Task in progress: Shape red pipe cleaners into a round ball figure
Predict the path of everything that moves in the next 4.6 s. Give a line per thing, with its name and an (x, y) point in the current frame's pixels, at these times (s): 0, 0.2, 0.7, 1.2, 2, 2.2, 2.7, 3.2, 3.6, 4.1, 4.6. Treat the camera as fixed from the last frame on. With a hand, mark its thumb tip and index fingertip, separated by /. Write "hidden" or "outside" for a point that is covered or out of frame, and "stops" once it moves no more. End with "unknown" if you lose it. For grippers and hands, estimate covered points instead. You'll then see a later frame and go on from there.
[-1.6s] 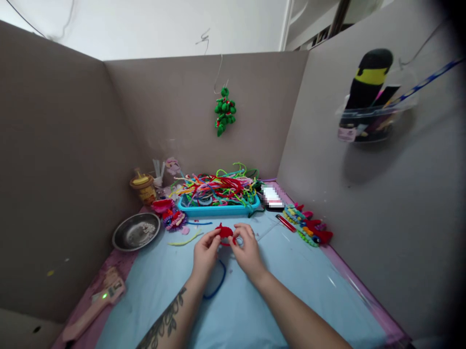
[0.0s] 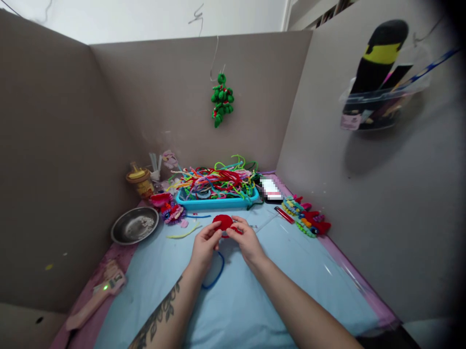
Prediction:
right hand: (227, 228)/(228, 230) (229, 226)/(228, 226) (233, 222)/(229, 219) (232, 227)/(234, 222) (236, 220)/(232, 225) (235, 221)/(233, 228) (236, 221)/(233, 226) (234, 225)/(232, 229) (226, 232)/(225, 232) (228, 232)/(224, 233) (230, 230)/(227, 232)

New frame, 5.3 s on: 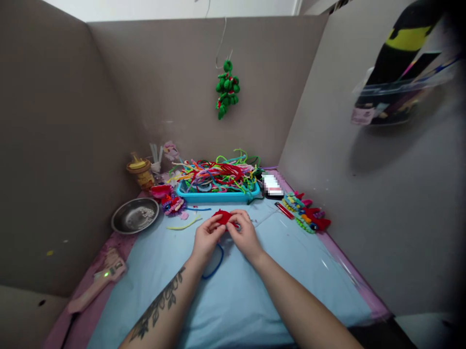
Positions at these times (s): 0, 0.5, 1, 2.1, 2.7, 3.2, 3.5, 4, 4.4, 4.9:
left hand: (225, 226)/(223, 216) (219, 221)/(218, 215) (220, 222)/(218, 215) (218, 220)/(215, 214) (220, 222)/(217, 216) (220, 222)/(217, 216) (221, 223)/(218, 216) (220, 221)/(218, 213) (229, 226)/(226, 224) (225, 223)/(226, 229)

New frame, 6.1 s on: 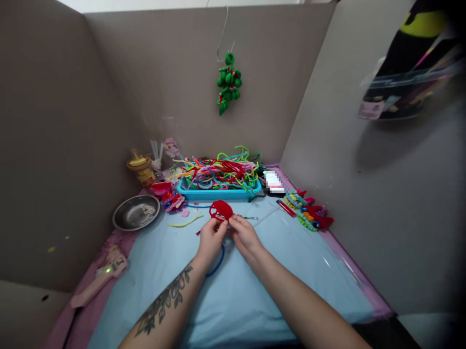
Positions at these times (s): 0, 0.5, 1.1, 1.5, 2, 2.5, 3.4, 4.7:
left hand: (227, 222)/(228, 224) (228, 225)/(229, 230) (229, 224)/(232, 225) (226, 222)/(220, 212) (224, 219)/(217, 204) (225, 221)/(213, 204) (223, 219)/(213, 204) (225, 220)/(217, 206)

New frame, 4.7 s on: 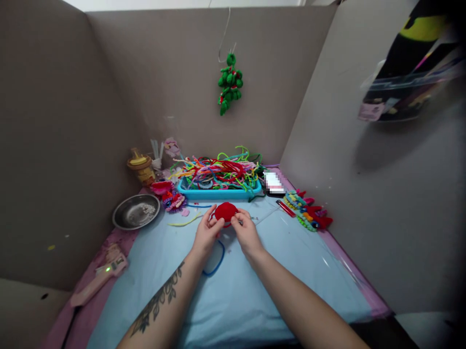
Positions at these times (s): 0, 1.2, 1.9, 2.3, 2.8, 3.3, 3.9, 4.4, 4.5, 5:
red woven pipe cleaner ball: (226, 213) (230, 210) (224, 214) (221, 217) (220, 220) (220, 218) (193, 205) (187, 206) (185, 206) (204, 216)
red pipe cleaner strand: (201, 228) (201, 228) (201, 228) (201, 228) (201, 228) (201, 228) (201, 228) (201, 228) (198, 230) (201, 209)
left hand: (224, 219)/(217, 206) (222, 219)/(218, 216) (224, 224)/(227, 219) (223, 223)/(226, 223) (223, 222)/(225, 225) (223, 223)/(226, 225) (186, 207)/(187, 208) (180, 207)/(181, 209) (179, 206)/(180, 209) (201, 212)/(203, 214)
right hand: (232, 216)/(230, 221) (235, 213)/(236, 221) (231, 221)/(226, 222) (230, 222)/(228, 219) (229, 222)/(227, 220) (229, 223)/(225, 221) (252, 208)/(253, 202) (213, 220)/(208, 221) (206, 228)/(202, 225) (223, 216)/(219, 213)

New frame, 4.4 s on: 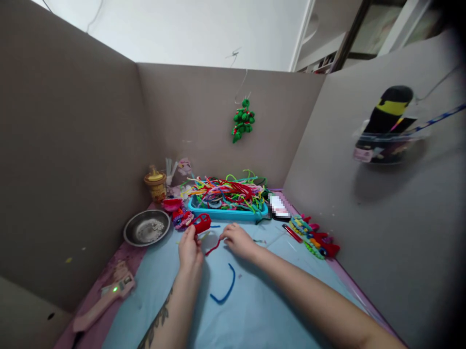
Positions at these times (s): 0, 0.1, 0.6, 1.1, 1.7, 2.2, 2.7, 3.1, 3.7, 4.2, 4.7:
red woven pipe cleaner ball: (201, 224) (200, 223) (219, 235) (235, 244) (237, 243) (235, 242) (234, 237) (233, 238) (236, 241) stops
red pipe cleaner strand: (215, 246) (212, 249) (221, 228) (239, 234) (234, 235) (233, 234) (231, 232) (232, 232) (232, 235) stops
left hand: (195, 224)/(195, 226) (195, 223)/(194, 226) (216, 231)/(218, 233) (233, 242)/(235, 246) (233, 241)/(234, 247) (235, 241)/(236, 246) (236, 242)/(237, 244) (236, 243)/(236, 240) (241, 248)/(244, 245) (237, 246)/(239, 245) (236, 249)/(236, 250)
right hand: (225, 240)/(219, 241) (216, 248)/(212, 245) (238, 237)/(233, 233) (242, 242)/(239, 233) (246, 237)/(240, 236) (244, 241)/(238, 238) (241, 242)/(236, 242) (242, 242)/(240, 246) (245, 239)/(244, 244) (242, 242)/(236, 246) (242, 244)/(239, 250)

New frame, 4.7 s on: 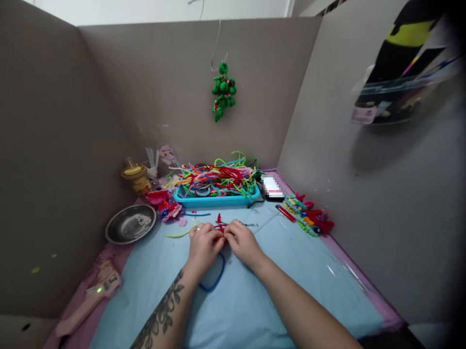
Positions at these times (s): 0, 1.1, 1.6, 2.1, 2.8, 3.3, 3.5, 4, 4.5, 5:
red woven pipe cleaner ball: (221, 232) (233, 256) (230, 246) (223, 235) (234, 257) (234, 285) (234, 274) (222, 231) (225, 235) (224, 237)
red pipe cleaner strand: (220, 226) (242, 239) (227, 230) (221, 221) (233, 237) (238, 253) (236, 241) (236, 226) (230, 221) (226, 218)
left hand: (223, 238)/(223, 239) (227, 248)/(226, 250) (226, 242)/(227, 247) (223, 237)/(225, 240) (231, 253)/(229, 256) (229, 275)/(227, 273) (229, 264)/(226, 265) (222, 238)/(222, 240) stops
right hand: (228, 233)/(225, 239) (227, 245)/(222, 245) (230, 238)/(226, 241) (229, 233)/(226, 236) (229, 253)/(226, 250) (228, 275)/(227, 274) (225, 262)/(226, 261) (227, 234)/(225, 235) (228, 231)/(223, 226) (228, 231)/(227, 233)

